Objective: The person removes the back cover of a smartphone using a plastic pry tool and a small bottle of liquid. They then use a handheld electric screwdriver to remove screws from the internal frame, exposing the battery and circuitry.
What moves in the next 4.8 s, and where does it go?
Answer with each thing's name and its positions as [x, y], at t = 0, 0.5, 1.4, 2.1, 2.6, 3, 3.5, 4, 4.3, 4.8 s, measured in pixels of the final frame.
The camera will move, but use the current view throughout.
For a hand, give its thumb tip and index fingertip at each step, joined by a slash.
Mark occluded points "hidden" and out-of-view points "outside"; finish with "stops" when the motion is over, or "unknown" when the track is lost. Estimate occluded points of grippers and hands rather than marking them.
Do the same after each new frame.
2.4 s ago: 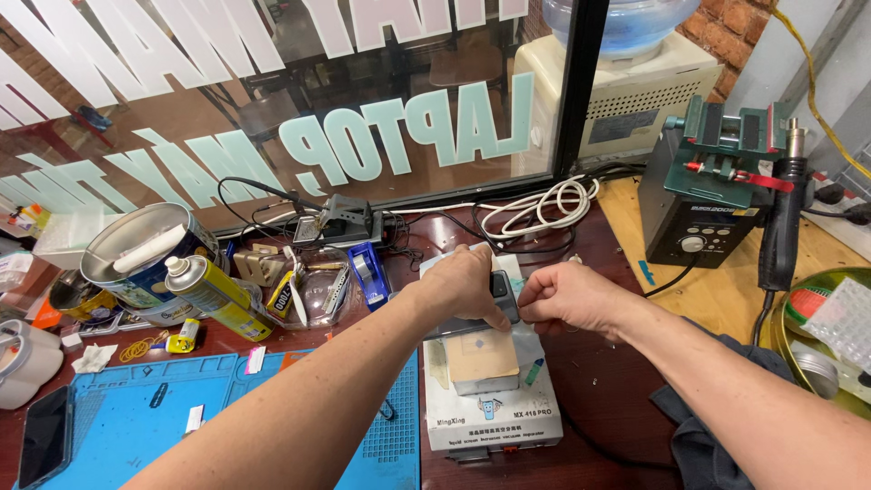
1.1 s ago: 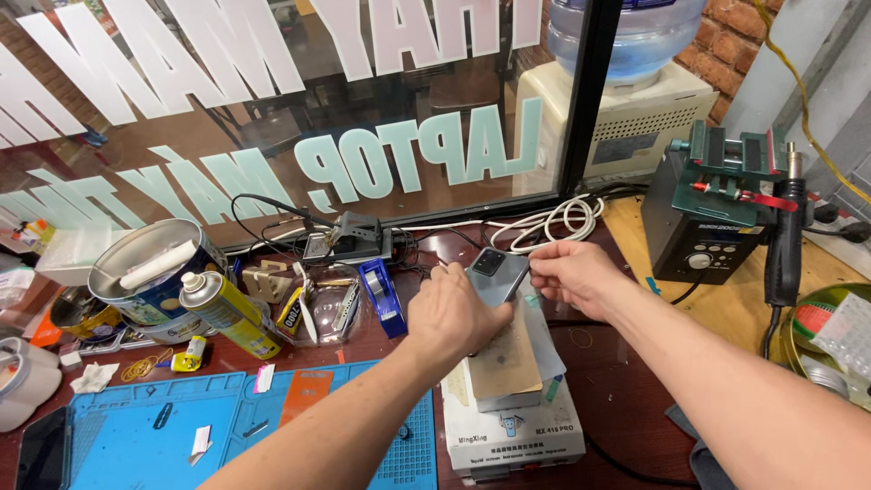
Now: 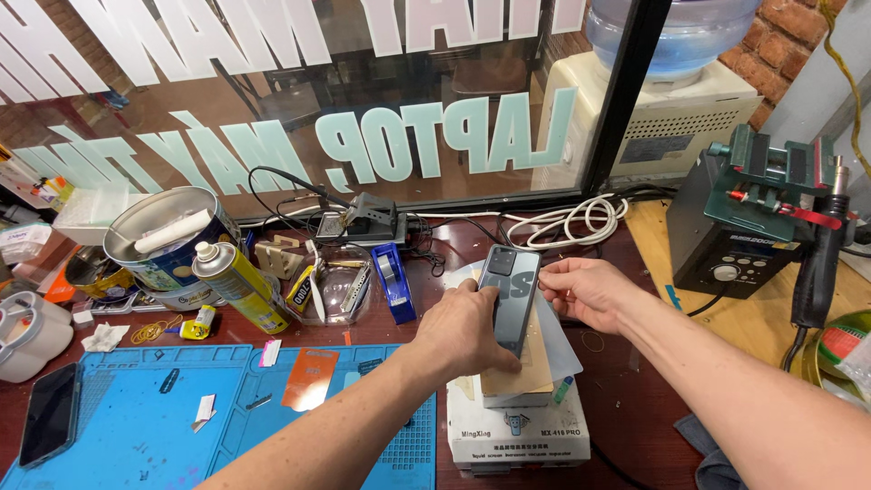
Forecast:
smartphone body: [508, 299] [509, 287] [508, 298] [517, 299] [518, 288] [511, 278] stops
gray phone back cover: [508, 297] [509, 284] [507, 299] [515, 298] [518, 285] [510, 275] stops
left hand: [513, 374]/[491, 311] [524, 348]/[498, 285] [471, 299]/[453, 261] [501, 372]/[508, 300] [514, 352]/[502, 289] [540, 342]/[504, 300] [541, 334]/[505, 287] [544, 337]/[505, 288] [543, 334]/[505, 291] [542, 332]/[503, 284]
right hand: [543, 275]/[544, 276] [542, 269]/[543, 270] [550, 296]/[548, 294] [548, 295]/[544, 297] [551, 284]/[547, 287] [541, 262]/[542, 270] [544, 286]/[546, 292] [543, 305]/[548, 311] [547, 320]/[553, 326] [541, 301]/[540, 302]

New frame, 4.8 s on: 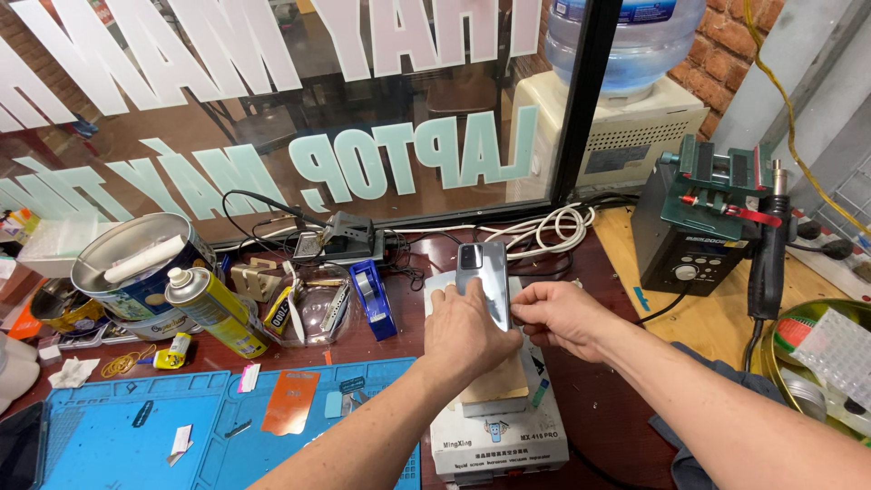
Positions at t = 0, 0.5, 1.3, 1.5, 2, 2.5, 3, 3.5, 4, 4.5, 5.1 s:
gray phone back cover: [483, 284] [476, 274] [403, 292] [382, 291] [343, 312] [276, 343] [229, 361] [258, 378] [231, 413] [257, 423] [257, 423]
orange plastic pry tool: hidden hidden [525, 303] [546, 291] [499, 263] [391, 331] [383, 341] [381, 367] [378, 395] stops
left hand: [513, 339]/[474, 294] [495, 312]/[460, 277] [392, 319]/[401, 304] [375, 324]/[388, 308] [352, 353]/[367, 331] [303, 379]/[319, 354] [260, 407]/[277, 380] [267, 422]/[279, 399] [287, 414]/[292, 410] [515, 295]/[461, 261] [508, 298]/[463, 265]
right hand: [512, 309]/[512, 310] [508, 313]/[511, 314] [540, 304]/[539, 304] [558, 290]/[558, 295] [511, 266]/[504, 262] [391, 341]/[385, 348] [385, 352]/[383, 363] [355, 382]/[358, 392] [517, 273]/[520, 284] [504, 350]/[514, 331] [512, 349]/[513, 339]

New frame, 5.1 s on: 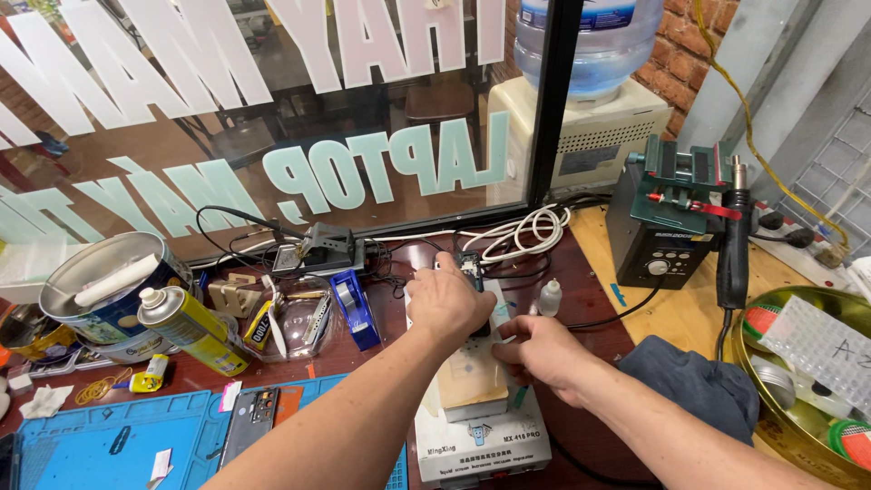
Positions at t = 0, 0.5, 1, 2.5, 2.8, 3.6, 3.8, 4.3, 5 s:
smartphone body: [472, 286] [450, 273] [475, 315] [458, 334] stops
left hand: [487, 300]/[443, 269] [447, 310]/[420, 247] [477, 350]/[450, 300] [440, 338]/[424, 346] [439, 323]/[434, 330] [459, 357]/[426, 355] [462, 357]/[430, 374] [464, 354]/[438, 370] [460, 355]/[434, 368]
right hand: [493, 350]/[495, 341] [499, 361]/[500, 356] [503, 356]/[504, 361] [496, 343]/[500, 345] [496, 338]/[499, 340] [493, 338]/[497, 342] [492, 339]/[498, 341] [494, 337]/[499, 340] [535, 331]/[526, 327]

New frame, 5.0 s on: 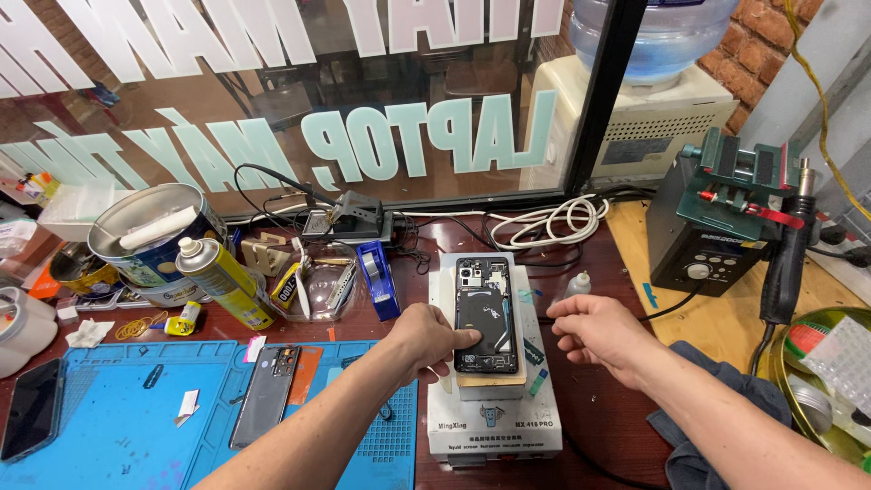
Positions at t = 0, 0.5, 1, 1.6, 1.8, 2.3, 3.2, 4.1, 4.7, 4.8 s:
smartphone body: [485, 314] [486, 315] [488, 319] [421, 279] stops
left hand: [480, 337]/[452, 346] [480, 331]/[454, 347] [476, 340]/[449, 345] [352, 344]/[347, 355] [301, 364]/[295, 365] [188, 347]/[193, 356] outside outside outside outside
right hand: [558, 322]/[548, 318] [506, 331]/[516, 332] [508, 336]/[518, 332] [357, 326]/[362, 326] [303, 329]/[313, 337] [158, 337]/[169, 363] outside outside outside outside

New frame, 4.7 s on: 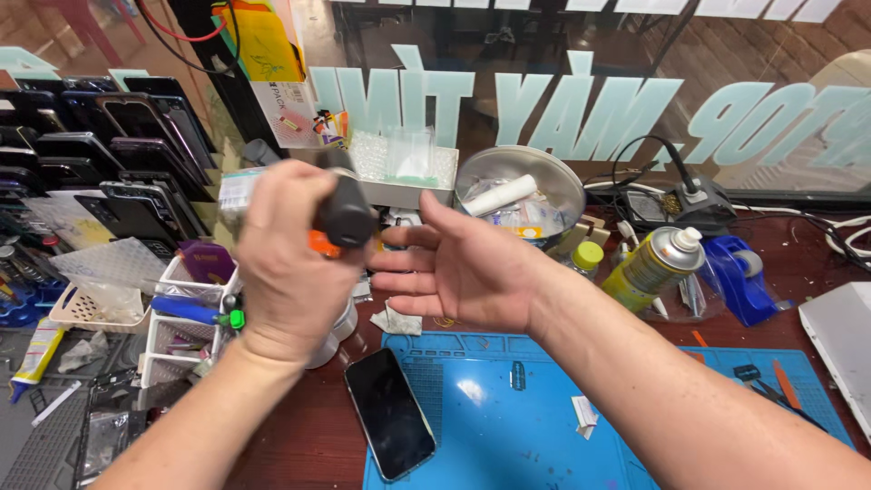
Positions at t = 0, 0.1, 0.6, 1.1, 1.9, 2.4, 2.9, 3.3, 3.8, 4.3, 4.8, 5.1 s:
black electric screwdriver: [343, 204] [492, 246] outside outside outside outside outside outside outside outside outside outside
left hand: [359, 227]/[328, 184] [460, 266]/[458, 214] [736, 283]/[720, 257] outside outside outside [812, 260]/[829, 256] [827, 260]/[845, 259] [825, 254]/[842, 253] [821, 249]/[846, 254] [804, 247]/[821, 245] [801, 246]/[824, 249]
right hand: [429, 199]/[399, 239] [482, 184]/[453, 228] [812, 259]/[782, 284] outside outside outside outside outside outside outside outside outside

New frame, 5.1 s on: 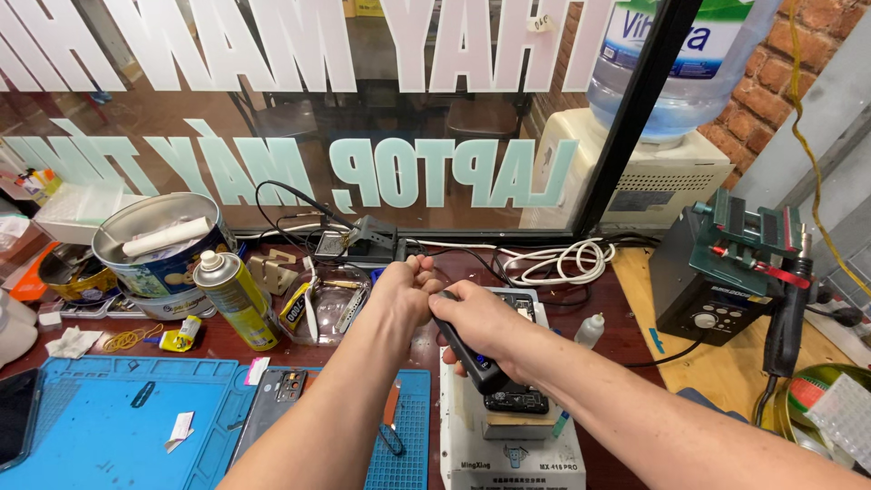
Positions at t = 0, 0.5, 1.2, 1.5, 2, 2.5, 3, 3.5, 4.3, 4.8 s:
smartphone body: [516, 357] [516, 357] [516, 357] [516, 357] [516, 357] [516, 357] [532, 341] [537, 344] [530, 349] [530, 348]
black electric screwdriver: [468, 348] [438, 373] [449, 386] [443, 434] [557, 350] [602, 374] [600, 387] [606, 365] [600, 348] [590, 344]
left hand: [417, 259]/[423, 261] [392, 291]/[395, 292] [398, 301]/[406, 302] [351, 297]/[353, 295] [397, 373]/[397, 368] [423, 332]/[415, 329] [514, 353]/[459, 292] [513, 354]/[476, 297] stops
right hand: [438, 298]/[440, 311] [405, 322]/[409, 345] [416, 334]/[416, 350] [397, 383]/[403, 379] [515, 299]/[514, 294] [561, 327]/[551, 312] [551, 339]/[539, 319] [556, 332]/[538, 316] [551, 323]/[524, 296] [544, 322]/[516, 298]

